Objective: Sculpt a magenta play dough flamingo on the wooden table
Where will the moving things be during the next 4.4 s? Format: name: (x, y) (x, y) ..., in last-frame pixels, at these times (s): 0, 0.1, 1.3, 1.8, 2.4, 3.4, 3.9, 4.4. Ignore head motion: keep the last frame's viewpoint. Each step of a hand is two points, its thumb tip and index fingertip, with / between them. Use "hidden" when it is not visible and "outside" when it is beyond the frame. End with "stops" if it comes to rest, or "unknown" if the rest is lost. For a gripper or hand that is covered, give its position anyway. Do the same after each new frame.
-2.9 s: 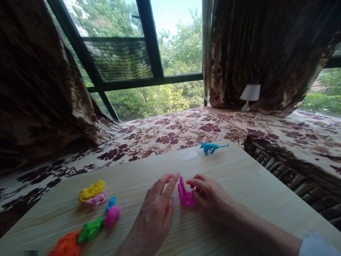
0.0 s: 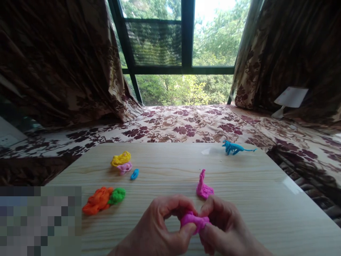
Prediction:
magenta play dough lump: (191, 222) (190, 222) (155, 183) (150, 181) (177, 205) (184, 227) (151, 183) (148, 181)
magenta play dough strip: hidden hidden (189, 221) (189, 222) (194, 205) (194, 219) hidden hidden
left hand: (193, 225)/(196, 220) (189, 223)/(193, 219) (159, 184)/(157, 183) (151, 179)/(150, 169) (180, 204)/(182, 197) (188, 231)/(190, 212) (153, 182)/(155, 177) (152, 181)/(152, 173)
right hand: (195, 225)/(202, 223) (196, 227)/(202, 223) (190, 225)/(188, 225) (194, 222)/(187, 220) (198, 209)/(194, 202) (195, 216)/(192, 230) (196, 213)/(192, 218) (202, 222)/(206, 241)

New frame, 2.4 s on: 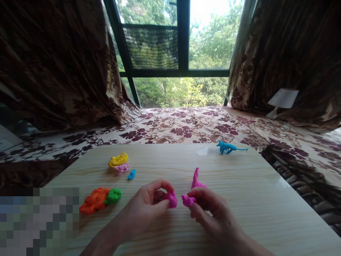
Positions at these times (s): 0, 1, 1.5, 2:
magenta play dough lump: (171, 201) (177, 220) (148, 182) (144, 180)
magenta play dough strip: (188, 201) (187, 213) hidden hidden
left hand: (175, 200)/(176, 194) (181, 224)/(183, 207) (150, 181)/(151, 176) (149, 180)/(148, 173)
right hand: (190, 204)/(187, 198) (187, 210)/(185, 223) (189, 208)/(185, 213) (194, 215)/(198, 232)

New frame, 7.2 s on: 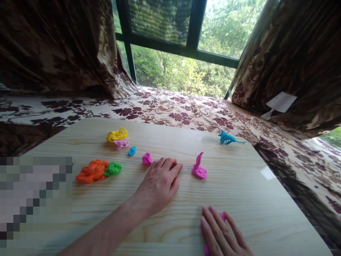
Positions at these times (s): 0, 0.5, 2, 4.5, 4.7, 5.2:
magenta play dough strip: (215, 232) (215, 237) (220, 234) hidden (217, 212) (223, 236)
right hand: (203, 239)/(193, 218) (226, 224)/(214, 218) (227, 255)/(218, 222) unknown

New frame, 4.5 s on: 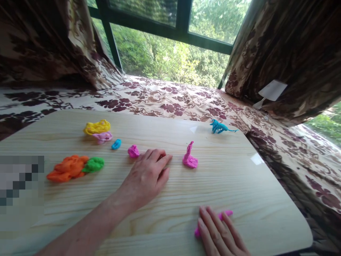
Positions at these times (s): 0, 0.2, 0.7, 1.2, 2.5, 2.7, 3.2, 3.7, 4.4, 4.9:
magenta play dough strip: hidden (206, 200) (213, 221) (210, 220) (186, 126) (182, 129) (182, 136) (182, 138) (186, 139) (188, 145)
left hand: (168, 169)/(175, 159) (169, 169)/(175, 159) (168, 169)/(176, 159) (169, 170)/(176, 159) (183, 138)/(186, 136) (182, 143)/(189, 137) (182, 149)/(188, 144) (184, 150)/(188, 149) (185, 147)/(189, 144) (187, 149)/(195, 144)

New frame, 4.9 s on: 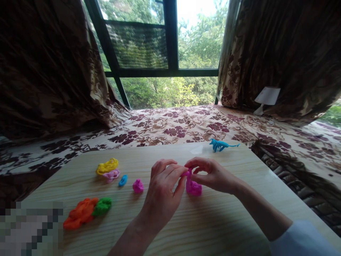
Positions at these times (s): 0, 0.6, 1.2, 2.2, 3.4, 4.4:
magenta play dough strip: (186, 173) (185, 175) (185, 176) (180, 174) (183, 176) (182, 181)
left hand: (184, 178)/(191, 171) (186, 179)/(192, 174) (185, 177)/(192, 175) (185, 175)/(188, 167) (187, 167)/(193, 170) (189, 171)/(191, 173)
right hand: (192, 178)/(185, 171) (190, 179)/(187, 173) (190, 178)/(187, 174) (193, 176)/(187, 172) (193, 177)/(190, 176) (193, 177)/(188, 176)

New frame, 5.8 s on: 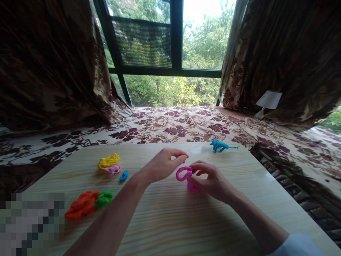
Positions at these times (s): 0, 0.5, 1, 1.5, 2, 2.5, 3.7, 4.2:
magenta play dough figure with upright legs: (192, 183) (192, 182) (192, 182) (192, 183) (192, 183) (192, 183) (185, 183) (186, 185)
magenta play dough strip: (184, 174) (186, 171) (185, 171) (185, 171) (184, 173) (185, 173) (186, 166) (185, 167)
left hand: (186, 158)/(190, 159) (179, 182)/(184, 168) (182, 177)/(185, 169) (182, 180)/(185, 172) (182, 181)/(185, 173) (181, 181)/(184, 173) (183, 179)/(188, 175) (186, 177)/(190, 175)

